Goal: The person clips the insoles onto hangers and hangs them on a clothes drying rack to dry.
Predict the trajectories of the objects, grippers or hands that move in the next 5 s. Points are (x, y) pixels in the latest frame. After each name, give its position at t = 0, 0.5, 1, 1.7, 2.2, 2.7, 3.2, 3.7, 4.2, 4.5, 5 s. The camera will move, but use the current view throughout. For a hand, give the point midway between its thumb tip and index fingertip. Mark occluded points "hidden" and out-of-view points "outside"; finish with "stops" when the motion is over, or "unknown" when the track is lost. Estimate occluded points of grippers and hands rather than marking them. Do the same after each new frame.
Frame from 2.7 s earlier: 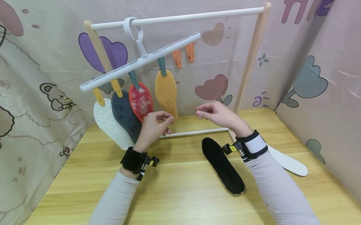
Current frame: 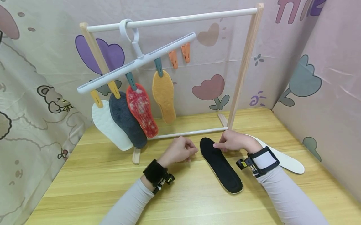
black insole: (221, 165) (220, 165) (219, 166) (219, 166) (218, 166) (218, 165) (217, 164) (217, 164) (215, 162) (213, 158) (208, 152)
left hand: (200, 153) (201, 158) (202, 162) (202, 162) (202, 162) (202, 162) (201, 161) (200, 161) (200, 160) (199, 156) (198, 153)
right hand: (222, 151) (221, 152) (219, 153) (219, 153) (216, 153) (216, 152) (217, 151) (216, 150) (215, 148) (214, 145) (213, 140)

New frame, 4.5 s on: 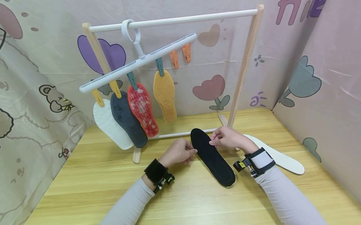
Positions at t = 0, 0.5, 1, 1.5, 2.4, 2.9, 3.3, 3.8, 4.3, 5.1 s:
black insole: (213, 157) (209, 152) (206, 147) (202, 144) (198, 138) (196, 134) (193, 129) (190, 122) (188, 116) (186, 113)
left hand: (199, 156) (199, 153) (197, 148) (196, 143) (193, 137) (191, 132) (188, 127) (185, 120) (182, 115) (181, 110)
right hand: (215, 145) (213, 140) (212, 136) (211, 134) (208, 130) (207, 126) (204, 122) (200, 106) (193, 87) (176, 58)

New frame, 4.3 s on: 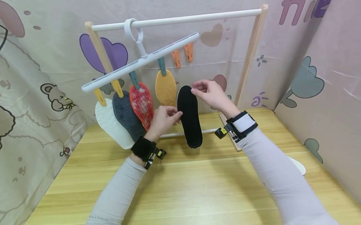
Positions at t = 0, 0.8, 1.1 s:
right hand: (195, 87) (179, 58) (176, 54)

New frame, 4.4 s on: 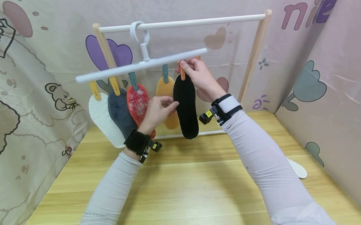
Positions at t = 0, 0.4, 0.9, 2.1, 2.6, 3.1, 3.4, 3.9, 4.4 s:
black insole: (186, 106) (186, 106) (186, 104) (184, 94) stops
left hand: (180, 104) (180, 104) (180, 105) (185, 114) (191, 120) (201, 128) (210, 134) (222, 141) (232, 147)
right hand: (182, 61) (181, 62) (183, 66) (199, 84) (207, 98) (219, 111) (230, 118) (242, 132) (255, 138)

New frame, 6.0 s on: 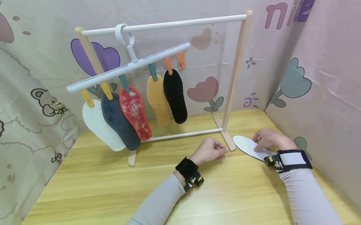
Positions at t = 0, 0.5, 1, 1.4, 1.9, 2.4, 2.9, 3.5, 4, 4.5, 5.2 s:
smooth white insole: (262, 153) (261, 156) (261, 157) (262, 158) (258, 157) (251, 158) (244, 155) (235, 150) (213, 137) (199, 124) (191, 115)
left hand: (230, 154) (229, 152) (228, 153) (228, 153) (229, 154) (229, 155) (230, 155) (225, 149) (208, 137) (195, 124) (186, 113)
right hand: (261, 148) (261, 149) (262, 146) (261, 145) (258, 142) (250, 143) (244, 142) (236, 137) (222, 131) (210, 114) (201, 102)

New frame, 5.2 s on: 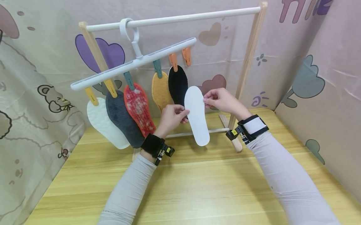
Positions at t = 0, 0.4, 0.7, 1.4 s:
smooth white insole: (197, 116) (194, 111) (193, 106) (193, 102)
left hand: (192, 112) (188, 107) (188, 102) (187, 97)
right hand: (207, 100) (203, 91) (201, 76) (189, 51)

